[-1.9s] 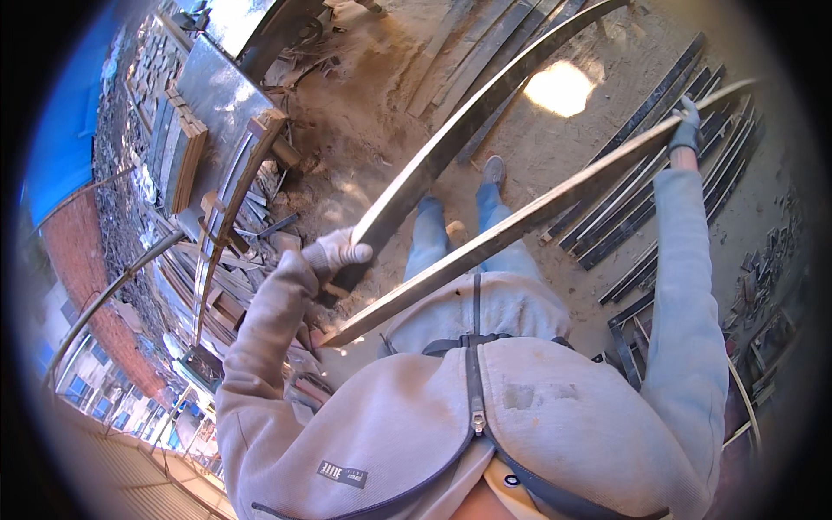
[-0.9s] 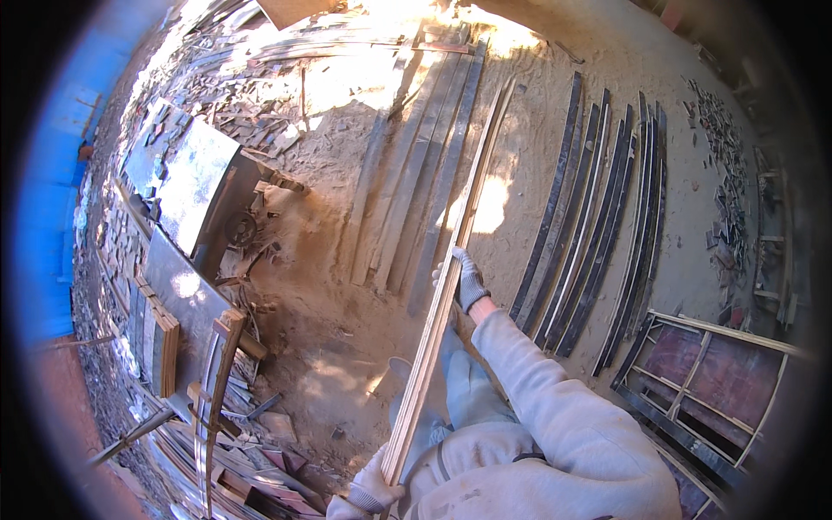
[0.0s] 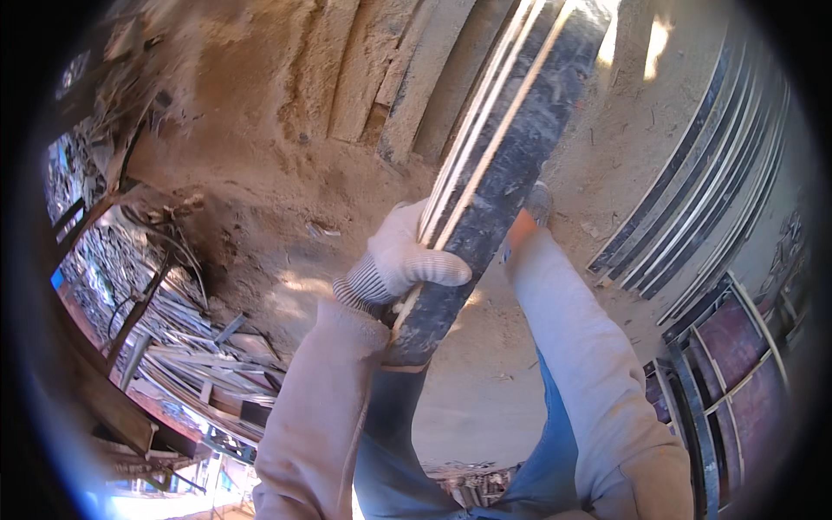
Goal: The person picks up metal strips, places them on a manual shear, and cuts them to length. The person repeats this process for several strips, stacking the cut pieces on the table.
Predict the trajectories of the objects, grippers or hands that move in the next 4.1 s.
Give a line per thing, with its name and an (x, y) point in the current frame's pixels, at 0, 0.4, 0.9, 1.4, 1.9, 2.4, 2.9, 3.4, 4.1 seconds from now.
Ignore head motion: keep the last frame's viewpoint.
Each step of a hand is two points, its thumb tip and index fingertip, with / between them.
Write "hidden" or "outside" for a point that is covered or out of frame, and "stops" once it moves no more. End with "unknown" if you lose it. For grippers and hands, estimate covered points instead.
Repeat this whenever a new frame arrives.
bundle of long dark-faced strips: (514, 123) (595, 104) hidden (666, 438) (684, 465) hidden (105, 466) (87, 424) (100, 402)
left hand: (476, 280)/(468, 209) (559, 363)/(545, 266) outside/(592, 441) (611, 414)/(622, 406) outside unknown
right hand: (504, 179)/(514, 184) (521, 268)/(502, 261) outside outside outside (592, 497)/(619, 496) unknown

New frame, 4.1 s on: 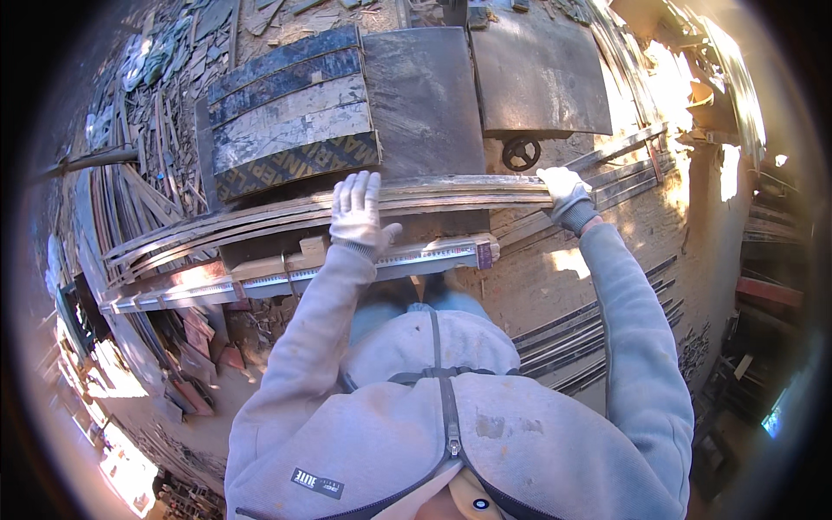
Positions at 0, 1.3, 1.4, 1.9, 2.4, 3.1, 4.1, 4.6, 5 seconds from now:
bundle of long dark-faced strips: (331, 208) (384, 197) (378, 200) (363, 202) (349, 200) (304, 206) (323, 222) stops
long scuffed black strip: hidden hidden hidden hidden hidden hidden (295, 261) (316, 177) (551, 150)
left hand: (392, 227)/(371, 181) (373, 221)/(369, 171) (363, 223)/(360, 179) (370, 225)/(368, 182) (352, 223)/(351, 186) (449, 211)/(439, 176) (277, 238)/(285, 240) (338, 234)/(321, 215) (559, 143)/(537, 74)
right hand: (544, 199)/(541, 176) (530, 182)/(533, 182) (522, 179)/(522, 181) (504, 167)/(499, 175) (436, 216)/(449, 166) (515, 209)/(504, 163) (562, 238)/(569, 223) (552, 341)/(574, 305) (519, 405)/(535, 394)

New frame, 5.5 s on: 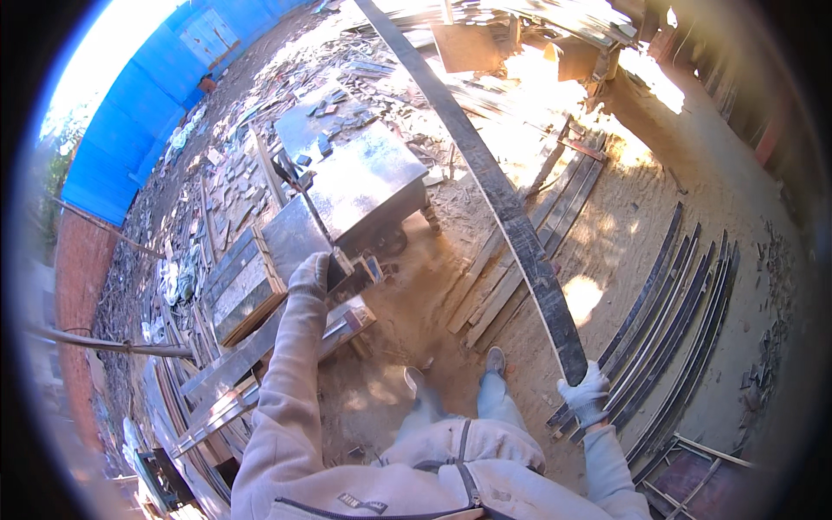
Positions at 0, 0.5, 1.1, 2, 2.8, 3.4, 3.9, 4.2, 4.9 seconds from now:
bundle of long dark-faced strips: (266, 331) (263, 343) (283, 336) (310, 327) (304, 312) (273, 324) (288, 327) (280, 329) (267, 335)
long scuffed black strip: (494, 182) (440, 137) (434, 205) stops
long dusty black strip: hidden hidden (519, 273) (562, 240) (586, 348) (596, 334) (537, 353) (522, 337) (517, 293)
left hand: (325, 254)/(326, 257) (328, 275)/(331, 283) (304, 273)/(312, 285) (322, 277)/(329, 291) (332, 267)/(330, 260) (339, 267)/(334, 253) (342, 273)/(342, 251) (345, 279)/(336, 252) (351, 293)/(338, 264)
right hand: (559, 380)/(578, 366) (488, 234)/(501, 224) (484, 329)/(500, 336) (526, 315)/(518, 314) (549, 465)/(544, 476) (566, 468)/(536, 483) (528, 453)/(489, 473) (534, 415)/(491, 444) (518, 345)/(498, 329)

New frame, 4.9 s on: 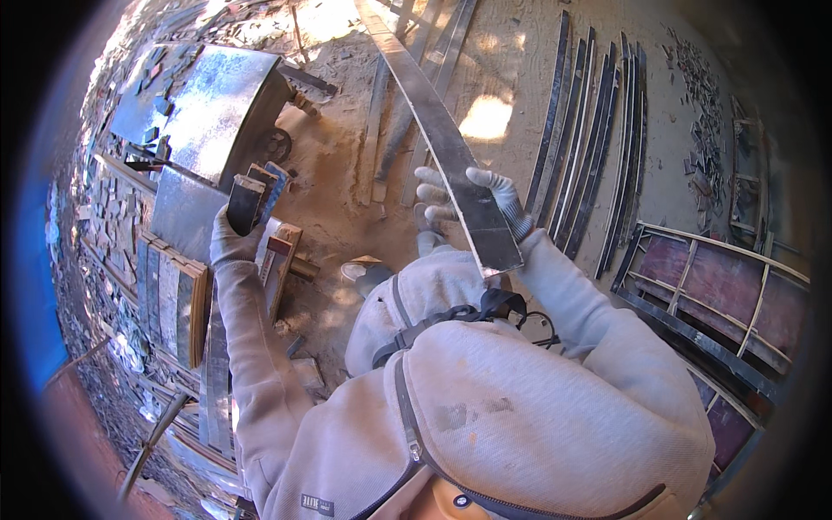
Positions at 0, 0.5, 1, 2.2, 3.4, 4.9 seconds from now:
bundle of long dark-faced strips: (218, 325) (225, 322) (225, 338) (220, 339) (240, 313) (242, 305)
long dusty black strip: (435, 123) (408, 115) (357, 39) (243, 316) (253, 297) (253, 296)
left hand: (262, 223)/(234, 204) (280, 210)/(255, 184) (249, 201)/(239, 194) (274, 300)/(254, 294) (246, 326)/(231, 305) (251, 327)/(227, 303)
right hand: (467, 174)/(435, 168) (453, 262)/(444, 208) (443, 290)/(422, 240) (253, 238)/(214, 245) (272, 156)/(297, 152) (277, 143)/(295, 139)

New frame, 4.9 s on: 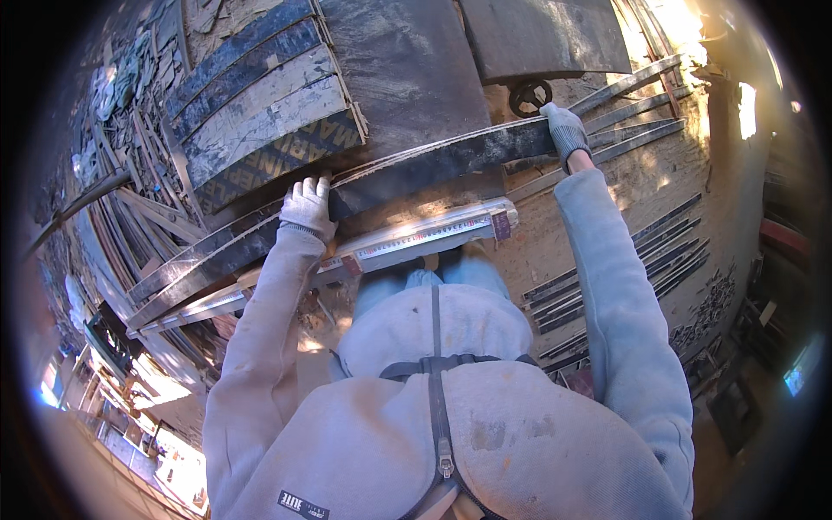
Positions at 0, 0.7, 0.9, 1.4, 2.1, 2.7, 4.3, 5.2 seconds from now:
bundle of long dark-faced strips: (345, 192) (366, 187) (359, 193) (357, 191) (372, 187) (374, 183) (416, 171) (457, 163)
long dusty black strip: (364, 192) (382, 187) (376, 196) (369, 200) hidden hidden hidden hidden
left hand: (329, 220)/(324, 171) (335, 221)/(332, 176) (337, 221)/(337, 180) (334, 217)/(336, 178) (366, 205)/(353, 161) (356, 211)/(346, 162) (470, 182)/(463, 125) (500, 173)/(506, 123)
right hand: (542, 105)/(546, 115) (549, 109)/(548, 108) (539, 132)/(549, 99) (548, 172)/(540, 136) (557, 101)/(549, 90) (544, 99)/(516, 112) (615, 105)/(613, 116) (606, 103)/(602, 111)

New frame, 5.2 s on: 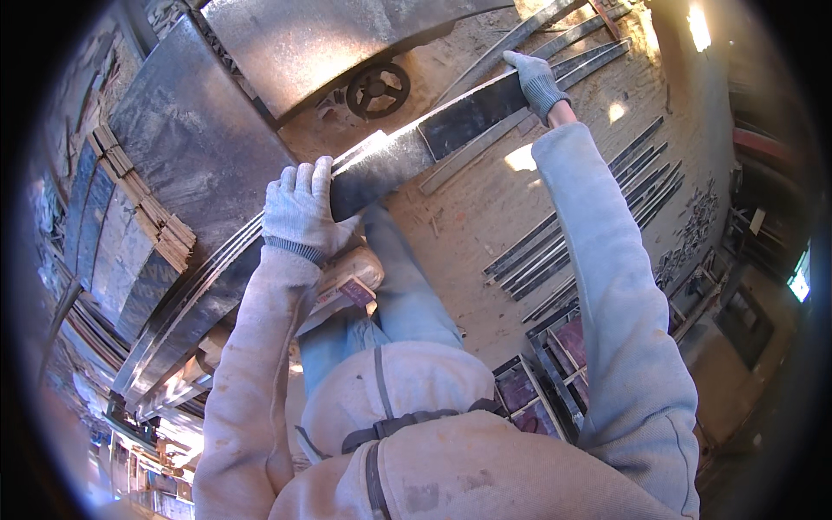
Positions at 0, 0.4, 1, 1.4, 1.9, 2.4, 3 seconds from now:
bundle of long dark-faced strips: (306, 214) (286, 218) (242, 258) (223, 284) (227, 276) (256, 246) (260, 240)
long dusty black strip: hidden hidden hidden hidden (265, 248) (337, 191) (344, 200)
short black offcut pieces: (474, 114) (457, 114) (518, 178) (526, 126) stops
left hand: (353, 212)/(329, 155) (351, 212)/(327, 155) (356, 215)/(330, 157) (375, 205)/(342, 148) (314, 241)/(273, 191) (296, 248)/(257, 199) (292, 247)/(263, 201)
right hand: (500, 52)/(500, 62) (481, 56)/(480, 73) (559, 130)/(544, 143) (530, 119)/(537, 109) (522, 72)/(523, 66) (585, 42)/(587, 52) (551, 47)/(556, 57)

